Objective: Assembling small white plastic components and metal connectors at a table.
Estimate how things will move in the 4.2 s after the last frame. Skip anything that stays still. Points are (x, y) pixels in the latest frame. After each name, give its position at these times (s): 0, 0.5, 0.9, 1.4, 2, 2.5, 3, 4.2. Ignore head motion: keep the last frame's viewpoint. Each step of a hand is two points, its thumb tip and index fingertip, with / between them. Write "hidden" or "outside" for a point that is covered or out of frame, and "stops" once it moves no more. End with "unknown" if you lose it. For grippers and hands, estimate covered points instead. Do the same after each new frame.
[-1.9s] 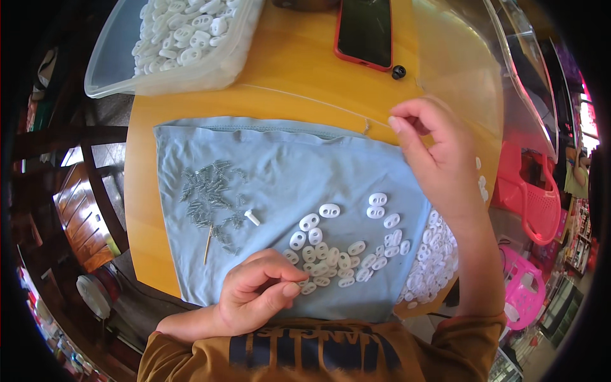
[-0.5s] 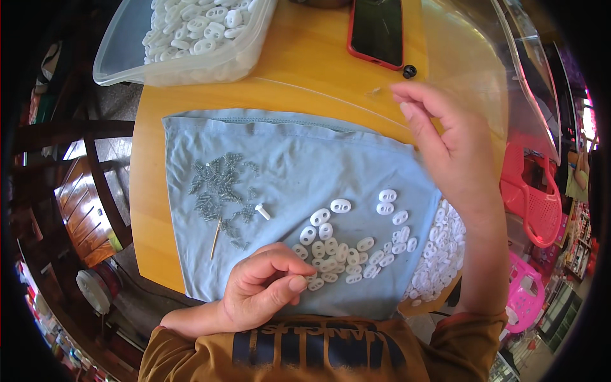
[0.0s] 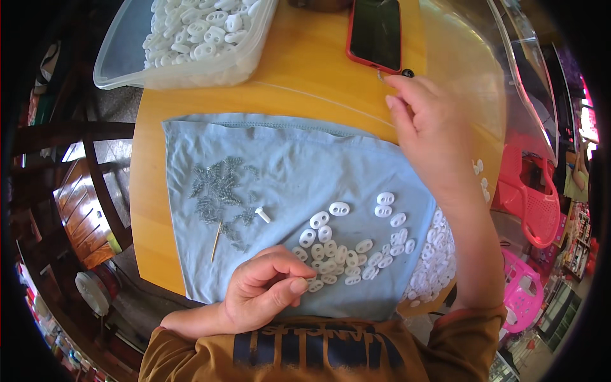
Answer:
small metal spring: (379, 74) (379, 84) (379, 93) (379, 105) (370, 112) (368, 111) hidden (349, 111)
left hand: (299, 284)/(310, 276) (299, 284)/(310, 276) (298, 285)/(310, 278) (298, 283)/(309, 276) (294, 283)/(305, 276) (290, 282)/(301, 277) (291, 284)/(305, 277) (286, 282)/(298, 277)
right hand: (397, 96)/(394, 83) (384, 80)/(388, 81) (389, 92)/(394, 92) (385, 100)/(383, 84) (397, 96)/(400, 90) (384, 111)/(384, 100) (373, 118)/(372, 113) (375, 110)/(376, 100)

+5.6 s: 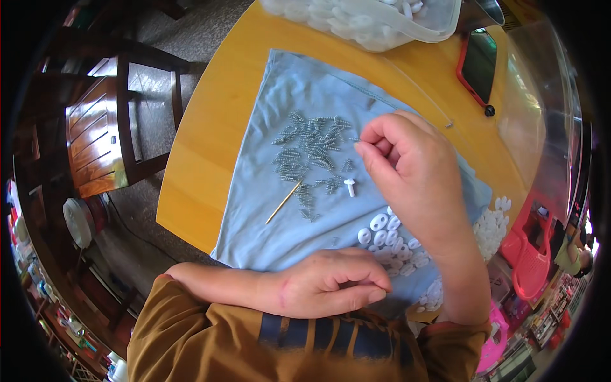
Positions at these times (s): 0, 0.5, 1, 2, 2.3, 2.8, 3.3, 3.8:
small metal spring: (354, 140) hidden hidden (382, 346) (381, 341) (373, 333) (365, 349) (362, 347)
white plastic cord lock insert: hidden hidden (384, 283) (371, 347) (371, 342) (370, 333) (362, 347) hidden
left hand: (374, 298)/(383, 290) (372, 297)/(380, 290) (377, 294)/(383, 278) (363, 352)/(368, 343) (365, 346)/(372, 339) (356, 335)/(364, 334) (348, 345)/(360, 345) (344, 340)/(355, 346)
right hand: (368, 149)/(379, 142) (390, 188)/(395, 175) (413, 285)/(415, 263) (390, 351)/(395, 341) (384, 345)/(394, 340) (371, 340)/(377, 341) (367, 352)/(371, 356) (363, 352)/(368, 352)

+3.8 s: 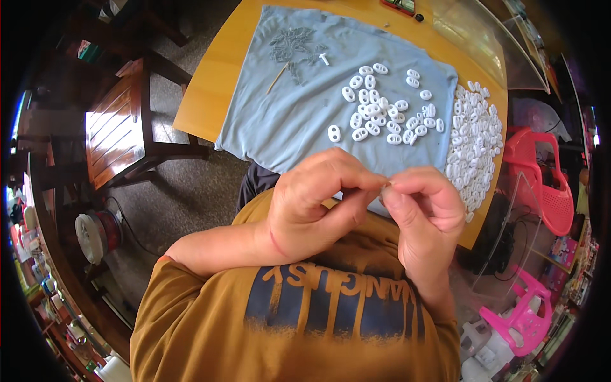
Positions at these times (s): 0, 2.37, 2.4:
left hand: (363, 189)/(377, 183) (375, 191)/(391, 170) (374, 191)/(390, 171)
right hand: (392, 197)/(396, 185) (454, 182)/(441, 157) (450, 181)/(438, 159)

